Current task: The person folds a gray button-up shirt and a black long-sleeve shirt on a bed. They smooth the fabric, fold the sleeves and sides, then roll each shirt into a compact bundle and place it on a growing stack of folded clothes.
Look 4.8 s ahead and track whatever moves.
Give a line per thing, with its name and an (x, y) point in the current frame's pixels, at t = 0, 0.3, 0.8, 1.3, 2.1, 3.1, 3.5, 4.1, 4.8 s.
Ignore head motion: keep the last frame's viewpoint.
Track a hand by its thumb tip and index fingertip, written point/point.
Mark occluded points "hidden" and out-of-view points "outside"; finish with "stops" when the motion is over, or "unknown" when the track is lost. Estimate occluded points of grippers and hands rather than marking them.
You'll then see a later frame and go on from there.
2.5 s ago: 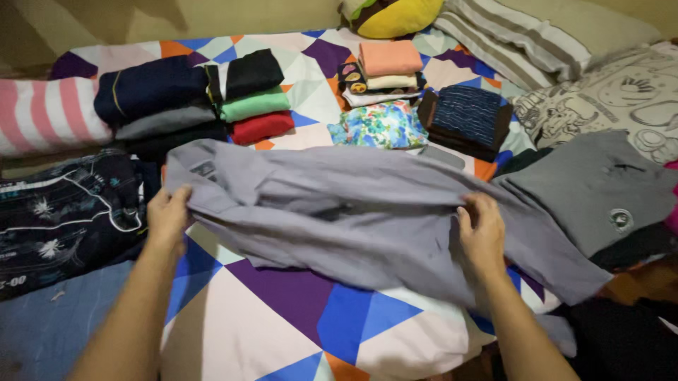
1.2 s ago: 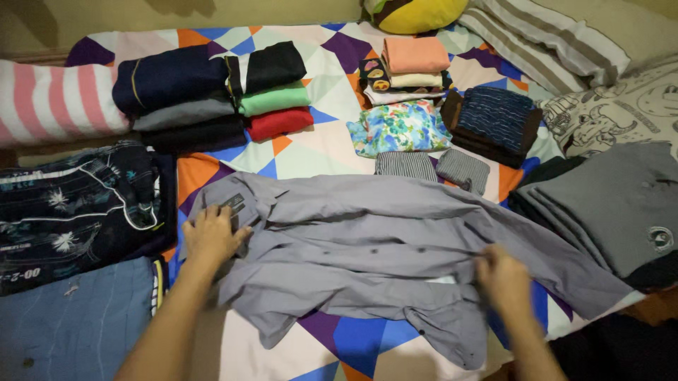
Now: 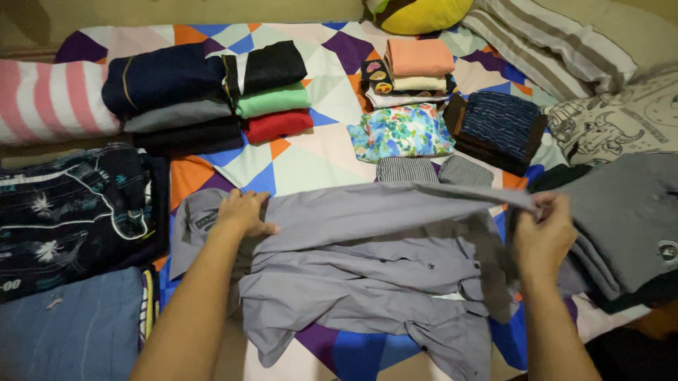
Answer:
gray button-up shirt: (360, 259) (348, 244) (348, 246) (348, 225) (358, 235) (354, 250) (359, 251) (358, 249) (352, 226)
left hand: (275, 233)/(265, 196) (240, 149)/(225, 141) (257, 245)/(231, 222) (224, 257)/(176, 239) (192, 262)/(198, 248) (214, 338)/(221, 345) (207, 266)/(220, 269) (178, 270)/(170, 260) (214, 226)/(186, 206)
right hand: (526, 209)/(533, 205) (502, 152)/(524, 123) (495, 279)/(518, 268) (524, 241)/(551, 230) (587, 233)/(594, 230) (531, 275)/(538, 278) (526, 293)/(541, 296) (537, 284)/(545, 275) (484, 260)/(500, 249)

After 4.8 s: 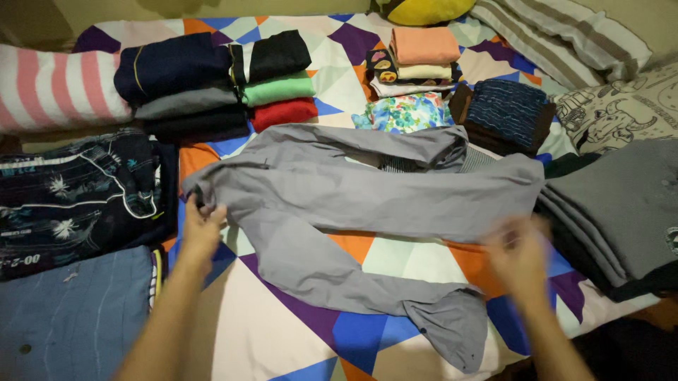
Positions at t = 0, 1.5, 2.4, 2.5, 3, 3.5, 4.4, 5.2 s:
gray button-up shirt: (355, 206) (349, 217) (371, 237) stops
left hand: (224, 206)/(198, 189) (220, 261)/(222, 263) (249, 302)/(234, 286) (249, 303)/(233, 290) (251, 255)/(239, 261) (285, 252)/(285, 246) (249, 219)/(243, 216) (346, 334)/(341, 310)
right hand: (486, 240)/(502, 229) (471, 215)/(483, 200) (554, 301)/(568, 294) (545, 293)/(558, 290) (543, 278)/(554, 264) (456, 231)/(462, 225) (439, 254)/(457, 232) (551, 279)/(570, 278)

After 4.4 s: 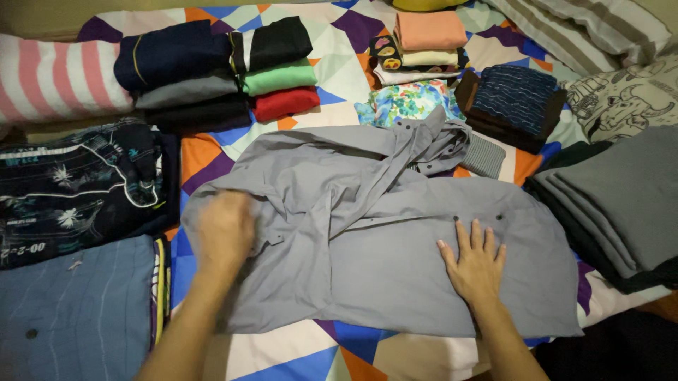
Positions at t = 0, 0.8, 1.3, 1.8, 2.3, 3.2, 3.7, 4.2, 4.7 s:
left hand: (252, 210)/(245, 207) (349, 326)/(344, 302) (373, 327)/(371, 307) (380, 316)/(382, 271) (255, 259)/(256, 241) (293, 245)/(294, 220) (293, 259)/(285, 239) (310, 251)/(302, 228) (331, 271)/(316, 231)
right hand: (445, 246)/(464, 224) (561, 273)/(580, 272) (479, 270)/(494, 254) (511, 236)/(534, 219) (377, 268)/(384, 233) (348, 264)/(356, 233) (380, 227)/(381, 228) (408, 138)/(406, 143) (492, 187)/(498, 177)

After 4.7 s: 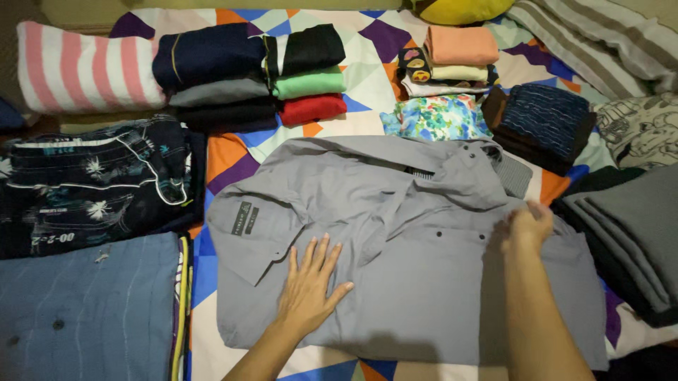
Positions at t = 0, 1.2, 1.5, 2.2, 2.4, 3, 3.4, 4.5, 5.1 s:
left hand: (350, 285)/(337, 244) (318, 276)/(308, 284) (319, 272)/(310, 281) (313, 308)/(305, 286) (307, 304)/(300, 292) (301, 291)/(295, 284) (300, 276)/(294, 264) (342, 278)/(337, 271) (378, 309)/(389, 285)
right hand: (512, 208)/(519, 198) (537, 253)/(554, 246) (522, 228)/(540, 229) (617, 260)/(611, 249) (601, 277)/(619, 273) (567, 260)/(585, 254) (618, 229)/(629, 231) (585, 279)/(597, 249) (612, 283)/(589, 264)

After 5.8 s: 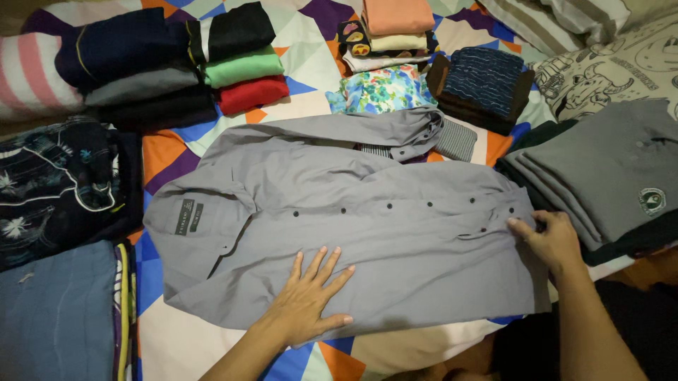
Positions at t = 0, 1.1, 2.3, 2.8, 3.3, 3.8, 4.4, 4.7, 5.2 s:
left hand: (351, 322)/(352, 267) (355, 324)/(351, 259) (356, 326)/(350, 261) (355, 327)/(351, 262) (355, 326)/(353, 262) (418, 317)/(430, 284) (405, 296)/(414, 287) (403, 299)/(409, 270) (308, 249)/(304, 237)
right hand: (510, 224)/(535, 218) (500, 223)/(526, 211) (526, 200)/(526, 205) (536, 211)/(529, 199) (522, 227)/(524, 221) (526, 216)/(535, 207) (493, 214)/(485, 207) (486, 211)/(487, 203) (408, 237)/(426, 207)

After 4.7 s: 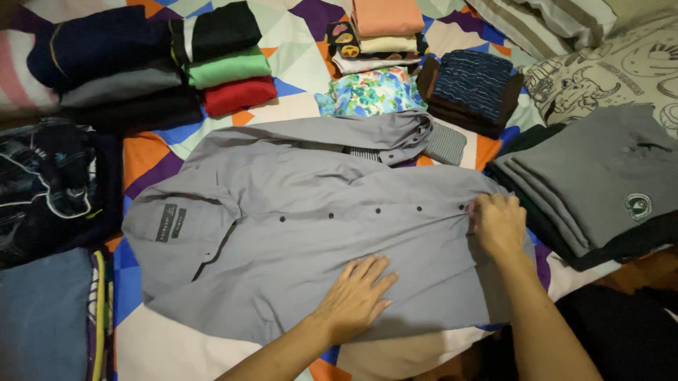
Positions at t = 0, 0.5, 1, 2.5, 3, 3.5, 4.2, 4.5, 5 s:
left hand: (390, 303)/(395, 274) (294, 253)/(290, 241) (208, 290)/(193, 287) (271, 292)/(270, 281) (238, 271)/(231, 270) (222, 266)/(224, 256) (316, 328)/(309, 268) (249, 198)/(248, 187) (217, 156)/(206, 147)
right hand: (474, 213)/(475, 205) (395, 240)/(414, 210) (359, 267)/(379, 231) (304, 301)/(288, 293) (370, 243)/(371, 233) (396, 221)/(395, 214) (452, 237)/(461, 218) (443, 192)/(447, 179) (433, 224)/(435, 214)

